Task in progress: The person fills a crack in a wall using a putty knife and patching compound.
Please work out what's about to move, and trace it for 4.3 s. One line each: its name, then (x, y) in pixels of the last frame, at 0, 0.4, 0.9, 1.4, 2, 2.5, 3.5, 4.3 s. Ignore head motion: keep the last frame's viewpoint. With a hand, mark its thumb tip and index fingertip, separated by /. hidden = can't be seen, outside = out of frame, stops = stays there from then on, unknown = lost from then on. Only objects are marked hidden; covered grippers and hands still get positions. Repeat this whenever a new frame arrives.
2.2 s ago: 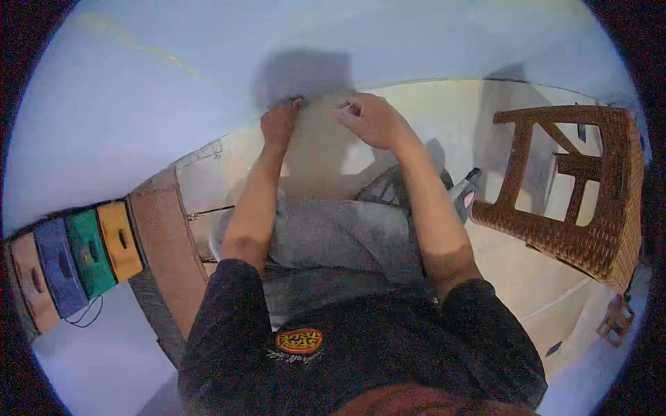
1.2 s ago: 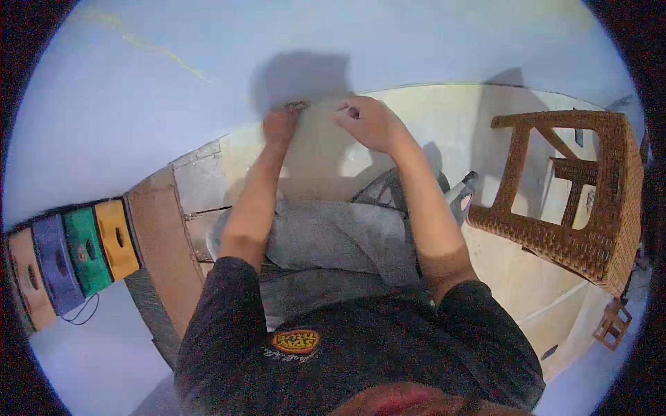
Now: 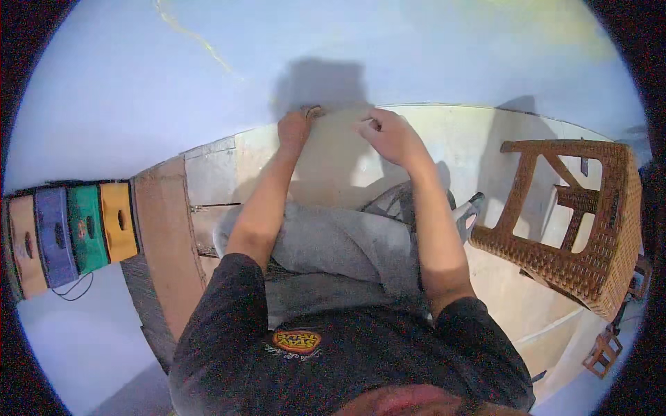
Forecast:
small folded brown sandpaper: (313, 110) (313, 112) (309, 111) (314, 110) (317, 111) (321, 110) (302, 111) (327, 132)
left hand: (305, 112)/(305, 109) (315, 110)/(309, 110) (315, 113)/(310, 111) (319, 111)/(311, 110) (318, 113)/(317, 108) (314, 115)/(315, 109) (313, 113)/(305, 109) (320, 135)/(322, 134)
right hand: (349, 125)/(357, 121) (352, 125)/(363, 123) (351, 127)/(357, 118) (355, 125)/(364, 121) (356, 127)/(366, 122) (355, 127)/(366, 122) (350, 129)/(362, 127) (326, 142)/(327, 144)

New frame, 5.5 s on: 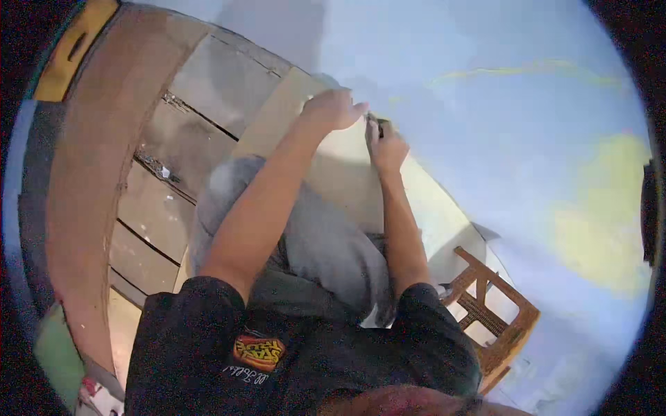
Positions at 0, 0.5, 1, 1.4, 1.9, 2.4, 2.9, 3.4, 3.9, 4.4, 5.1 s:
left hand: (365, 105)/(346, 97) (361, 100)/(345, 93) (362, 96)/(344, 91) (356, 88)/(338, 86) (354, 91)/(336, 90) (362, 93)/(342, 90) stops

